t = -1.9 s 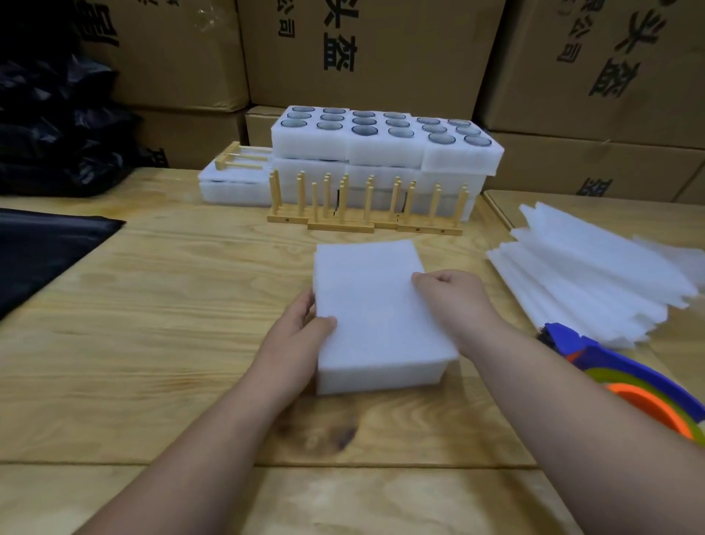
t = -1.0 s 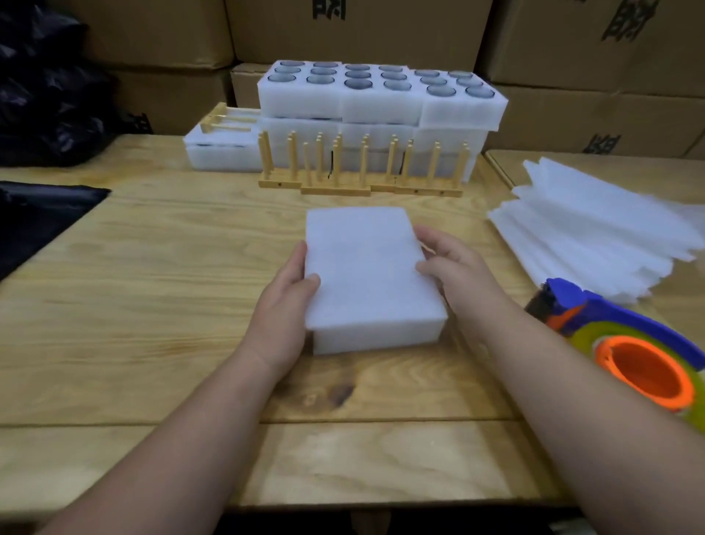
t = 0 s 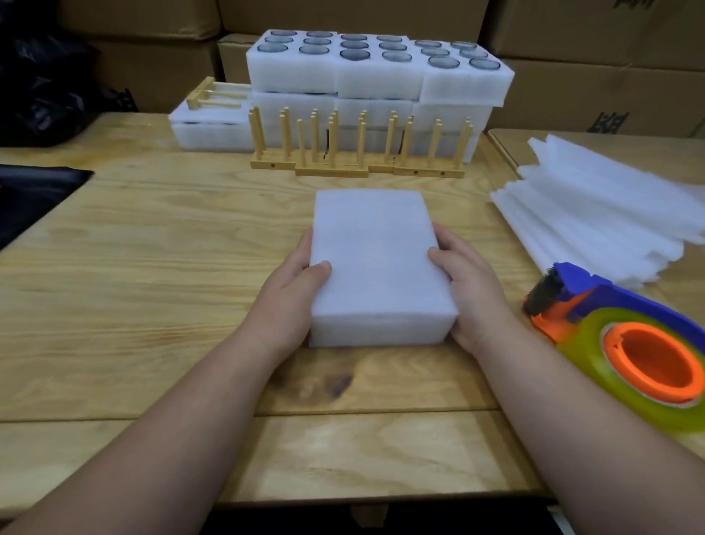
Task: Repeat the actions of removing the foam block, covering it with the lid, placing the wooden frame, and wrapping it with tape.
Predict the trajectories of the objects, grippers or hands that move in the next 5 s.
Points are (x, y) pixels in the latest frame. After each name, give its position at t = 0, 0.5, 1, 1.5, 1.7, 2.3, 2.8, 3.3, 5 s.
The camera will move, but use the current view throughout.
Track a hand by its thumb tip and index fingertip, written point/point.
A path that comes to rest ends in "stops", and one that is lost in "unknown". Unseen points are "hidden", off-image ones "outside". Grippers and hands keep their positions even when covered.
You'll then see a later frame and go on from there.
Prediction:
white foam block with lid: (379, 267) (381, 268) (381, 268) (381, 268) (381, 268) (381, 268) (382, 274) (381, 271) (408, 236)
wooden peg rack: (333, 160) (333, 160) (328, 156) (334, 164) (348, 161) (376, 168) (379, 222) (363, 233) (372, 233)
wooden peg rack: (335, 149) (335, 149) (335, 149) (335, 149) (339, 155) (358, 176) stops
left hand: (331, 263)/(351, 228) (292, 256)/(297, 229) (292, 261)/(298, 234) (292, 260)/(298, 235) (292, 258)/(299, 234) (284, 241)/(291, 222) (345, 229)/(324, 201) (333, 223)/(317, 207) (532, 236)/(537, 223)
right hand: (428, 257)/(421, 226) (430, 160)/(419, 155) (370, 126)/(364, 106) (369, 139)/(366, 138) (390, 120)/(379, 127) (436, 182)/(434, 189) (425, 214)/(428, 226) (385, 227)/(378, 226) (654, 357)/(641, 339)

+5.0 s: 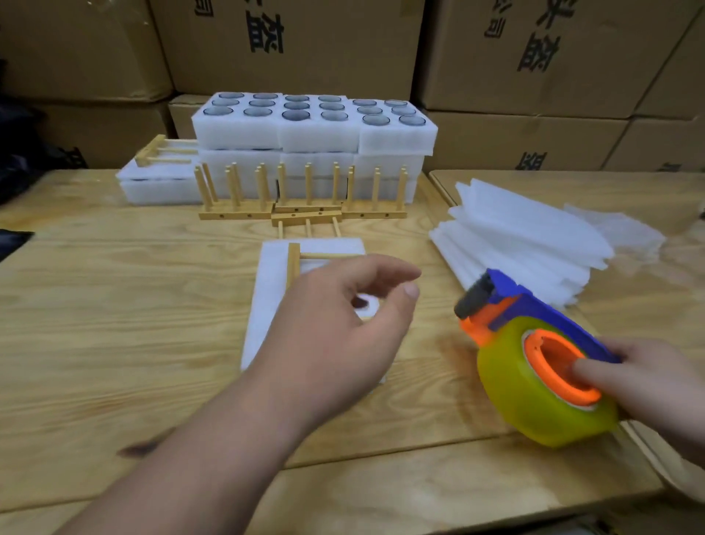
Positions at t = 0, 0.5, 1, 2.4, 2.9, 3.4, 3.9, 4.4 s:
blue and orange tape dispenser: (540, 359) (434, 283) (496, 301) (384, 256) (371, 225) (422, 241) (445, 226) (435, 240)
left hand: (420, 288)/(428, 275) (436, 308)/(412, 283) (419, 325)/(408, 278) (328, 179)/(332, 189) (248, 75)/(252, 75) (31, 25)/(71, 61) (221, 282)/(219, 292) (245, 304)/(238, 303)
right hand: (568, 377)/(553, 362) (489, 286)/(435, 282) unknown

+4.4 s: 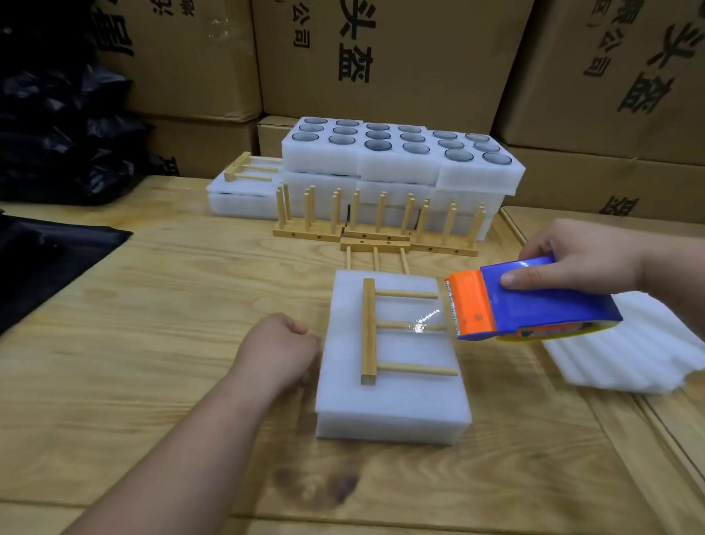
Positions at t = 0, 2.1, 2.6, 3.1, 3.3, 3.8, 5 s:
white foam block with lid: (391, 356) (391, 356) (391, 356) (391, 356) (391, 356) (391, 356) (318, 338)
blue and orange tape dispenser: (531, 300) hidden hidden (493, 349) (560, 340) (653, 444) (572, 428)

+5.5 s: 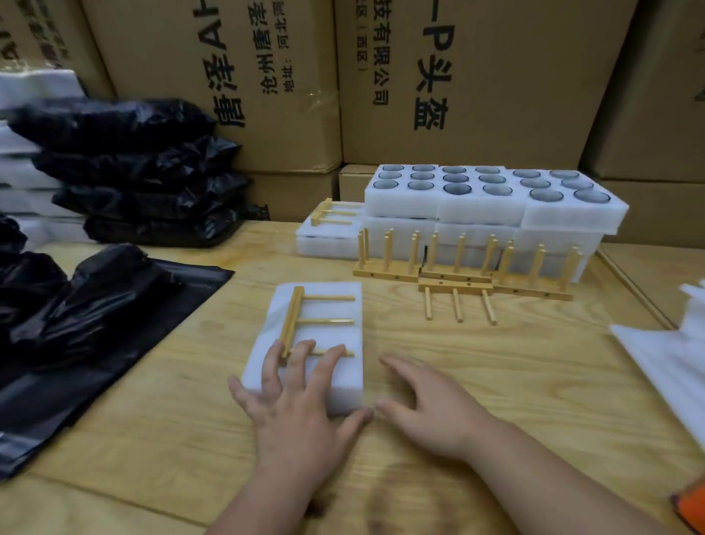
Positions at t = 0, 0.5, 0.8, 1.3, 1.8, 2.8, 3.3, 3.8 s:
white foam block with lid: (308, 344) (311, 290) (306, 283) (294, 279) (310, 273) (312, 263) (302, 278) (302, 278)
wooden peg rack: (308, 322) (305, 272) (302, 266) (290, 262) (305, 256) (308, 250) hidden hidden
wooden peg rack: (386, 264) (386, 264) (380, 266) (368, 269) (382, 279) stops
wooden peg rack: (390, 256) (390, 256) (389, 258) (385, 259) (390, 271) stops
left hand: (370, 420)/(342, 359) (349, 340)/(327, 297) (342, 330)/(320, 290) (325, 321)/(307, 286) (321, 322)/(313, 285) (336, 284)/(321, 269) (414, 206)/(424, 173) (407, 202)/(410, 190)
right hand: (377, 400)/(379, 350) (417, 381)/(424, 348) (418, 382)/(423, 346) (416, 380)/(422, 345) (416, 379)/(422, 345) (444, 368)/(445, 338) (448, 360)/(464, 316) (448, 362)/(460, 324)

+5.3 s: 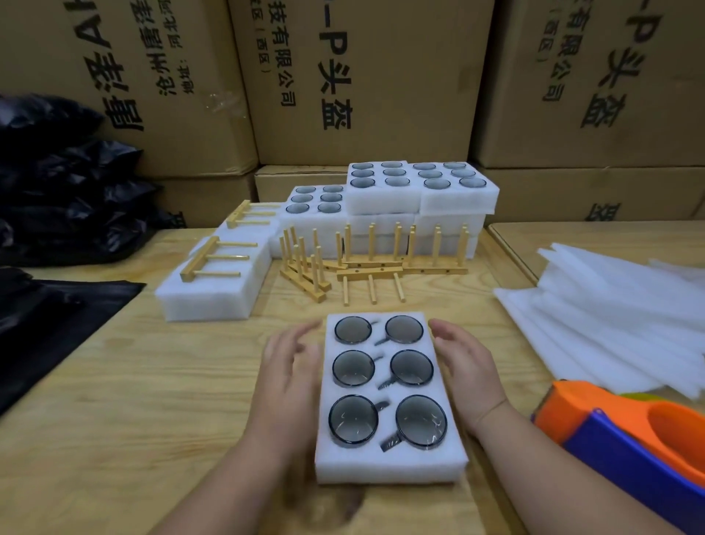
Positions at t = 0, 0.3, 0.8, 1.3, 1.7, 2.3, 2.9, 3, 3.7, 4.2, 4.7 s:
foam block with six glass cups: (388, 395) (385, 396) (379, 397) (385, 395) (387, 397) (390, 397) (394, 402) (393, 408) (381, 435) (387, 438) (394, 440)
thin white foam sheet: hidden hidden hidden hidden (622, 284) (614, 270) (400, 307) (391, 340) (380, 378) (382, 382) (390, 382)
left hand: (317, 342)/(324, 318) (336, 352)/(338, 322) (331, 373)/(352, 343) (336, 366)/(353, 340) (336, 368)/(353, 340) (339, 365)/(356, 340) (342, 357)/(358, 339) (333, 340)/(352, 328) (340, 352)/(338, 324) (339, 351)/(333, 322) (340, 354)/(339, 322)
right hand: (434, 343)/(425, 322) (421, 350)/(419, 314) (423, 358)/(405, 328) (480, 267)/(461, 257) (589, 284)/(641, 266) (648, 278)/(650, 281) (470, 330)/(443, 299) (455, 361)/(428, 334) (428, 465)/(414, 421) (347, 347)/(357, 321) (360, 332)/(370, 309)

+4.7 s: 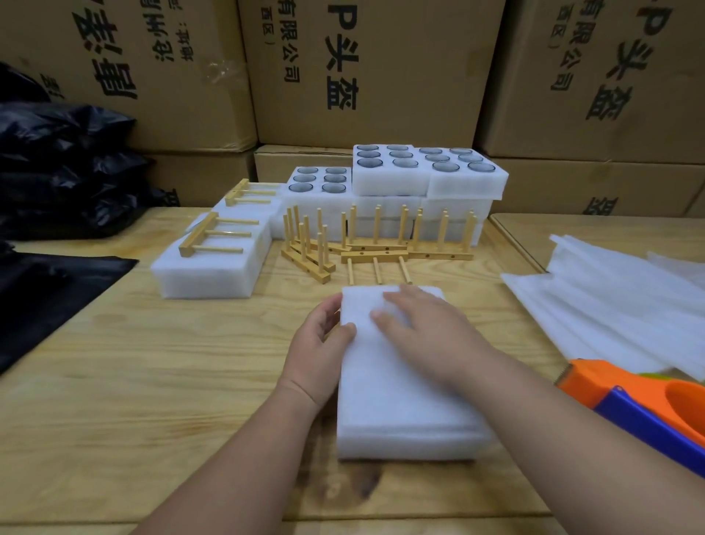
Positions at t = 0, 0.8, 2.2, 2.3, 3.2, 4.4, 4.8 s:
wooden peg rack: (305, 255) (305, 255) (306, 257) (305, 255) (410, 331) (392, 337) (390, 336)
left hand: (352, 330)/(350, 299) (324, 283)/(299, 262) (332, 251)/(296, 242) (334, 248)/(301, 239) (448, 372)/(428, 315) (356, 354)/(359, 310) (334, 339)/(326, 309)
right hand: (375, 307)/(382, 286) (471, 330)/(452, 321) (464, 329)/(448, 326) (465, 330)/(450, 332) (465, 328)/(451, 333) (446, 340)/(436, 333) (478, 303)/(464, 301)

